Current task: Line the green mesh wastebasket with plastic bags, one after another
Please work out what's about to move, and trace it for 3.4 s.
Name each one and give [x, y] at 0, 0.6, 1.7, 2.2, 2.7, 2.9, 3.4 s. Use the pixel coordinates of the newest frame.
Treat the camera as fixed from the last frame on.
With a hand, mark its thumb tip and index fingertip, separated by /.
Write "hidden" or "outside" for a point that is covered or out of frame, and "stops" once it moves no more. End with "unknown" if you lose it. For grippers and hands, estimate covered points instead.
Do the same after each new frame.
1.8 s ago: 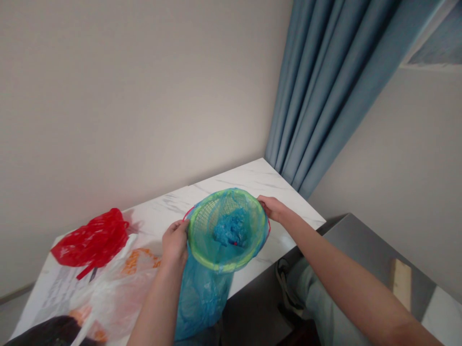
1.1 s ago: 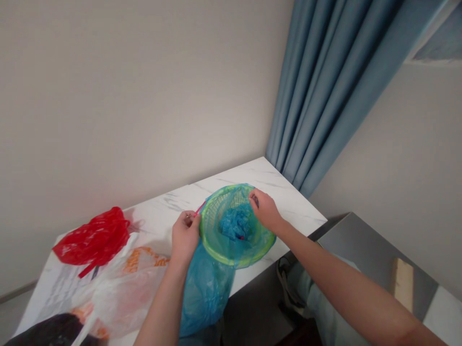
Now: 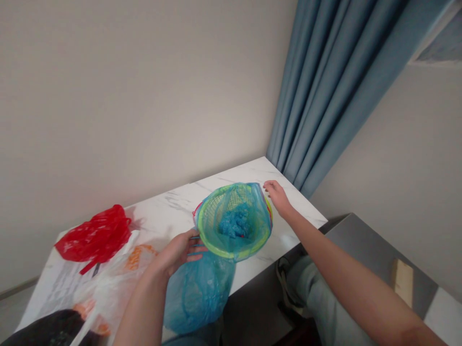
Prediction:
blue plastic bag with red drawstring: [234, 222] [242, 236] [248, 233] [247, 231] [234, 229] [233, 225] [240, 229]
green mesh wastebasket: [235, 223] [243, 237] [250, 233] stops
left hand: [203, 233]/[206, 236] [204, 236]/[208, 241] [217, 228]/[221, 239] [211, 226]/[211, 232] [199, 218]/[203, 215] [195, 218]/[199, 209] [206, 220]/[204, 224]
right hand: [265, 184]/[264, 186] [274, 194]/[280, 214] [268, 192]/[270, 199] [274, 183]/[273, 186] [267, 192]/[269, 178] [271, 189]/[271, 177] [278, 204]/[280, 204]

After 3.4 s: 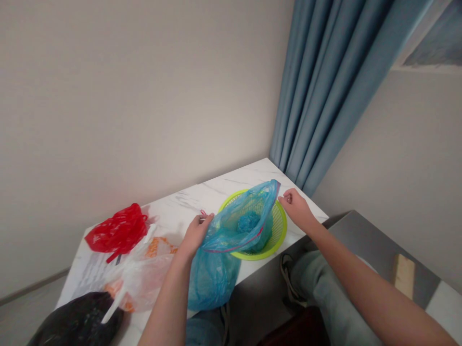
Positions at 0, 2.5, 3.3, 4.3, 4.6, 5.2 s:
blue plastic bag with red drawstring: [244, 222] [246, 219] [243, 221] [239, 225] [233, 228] [225, 229]
right hand: [278, 200]/[280, 200] [288, 193]/[291, 186] [279, 209]/[278, 205] [272, 214]/[270, 215] [265, 215]/[267, 216] [262, 211]/[256, 198]

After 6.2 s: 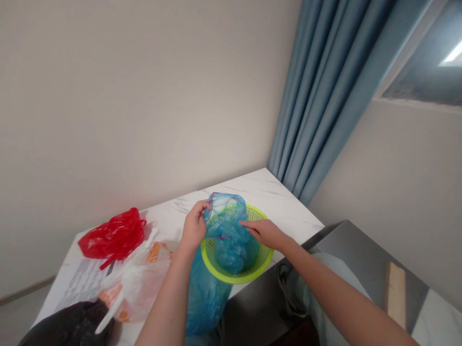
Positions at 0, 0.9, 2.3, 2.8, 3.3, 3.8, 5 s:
blue plastic bag with red drawstring: [230, 234] [235, 228] [236, 229] [237, 227] [238, 234] [246, 250] [247, 250]
left hand: [202, 216]/[210, 210] [183, 209]/[180, 198] [182, 208]/[180, 213] [179, 204]/[178, 206] [198, 204]/[195, 197] [244, 221]/[246, 231] [245, 223]/[246, 223]
right hand: [249, 231]/[239, 225] [285, 198]/[284, 192] [285, 199]/[288, 202] [281, 196]/[281, 196] [282, 195]/[283, 195] [248, 216]/[245, 219] [245, 220]/[241, 228]

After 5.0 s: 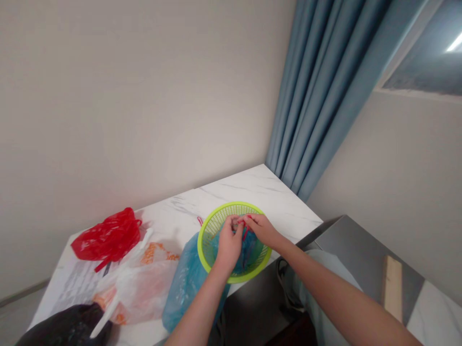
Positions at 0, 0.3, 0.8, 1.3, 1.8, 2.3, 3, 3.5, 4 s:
blue plastic bag with red drawstring: [245, 248] [246, 249] [248, 249] [245, 247] [244, 247] [244, 247] [237, 246] [232, 240] [237, 250]
left hand: [243, 221]/[244, 221] [242, 220]/[245, 223] [251, 228]/[253, 228] [241, 224]/[246, 222] [241, 223]/[246, 224] [240, 223]/[243, 223] [236, 224]/[235, 223] [197, 213]/[196, 209] [236, 222]/[239, 219]
right hand: [243, 217]/[239, 226] [243, 217]/[237, 223] [245, 213]/[240, 220] [248, 219]/[248, 217] [246, 229]/[243, 230] [248, 226]/[244, 232] [243, 221]/[243, 226] [271, 200]/[269, 205] [246, 222]/[241, 223]

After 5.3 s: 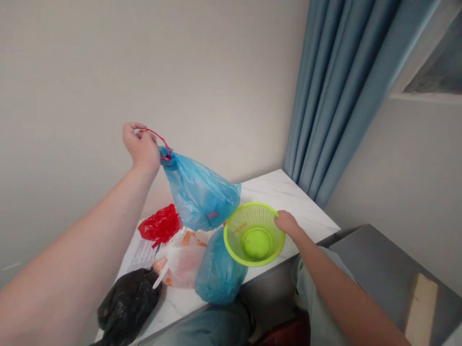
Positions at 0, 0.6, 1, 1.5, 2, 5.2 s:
blue plastic bag with red drawstring: [200, 192] [210, 212] [204, 211] stops
green mesh wastebasket: [254, 235] [255, 234] [254, 236] [254, 235] [258, 237] [271, 229]
white plastic bag with orange print: [182, 259] [182, 259] [182, 259] [187, 257] [251, 209] [245, 275]
left hand: [153, 136]/[148, 127] [191, 199]/[178, 190] [195, 247]/[176, 234] [184, 251]/[180, 244] [219, 235]/[227, 216] [232, 255]/[233, 245]
right hand: [277, 219]/[276, 220] [277, 218]/[276, 218] [276, 219]/[279, 222] [276, 221]/[277, 224] [268, 214]/[267, 218] [289, 215]/[285, 217]

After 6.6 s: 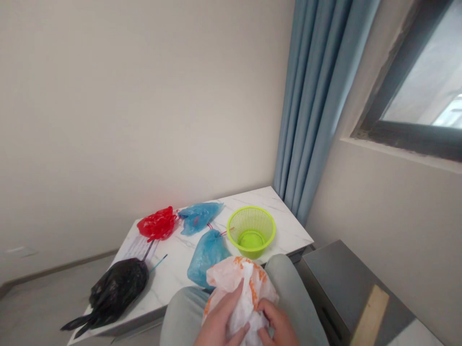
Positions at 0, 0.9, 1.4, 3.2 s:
white plastic bag with orange print: [240, 294] [249, 294] [238, 296] [269, 307]
left hand: [244, 331]/[245, 291] [214, 270]/[220, 264] [217, 293]/[231, 293] [219, 335]/[226, 310]
right hand: [259, 335]/[252, 321] [320, 297]/[323, 273] [280, 287]/[274, 268] [345, 312]/[331, 304]

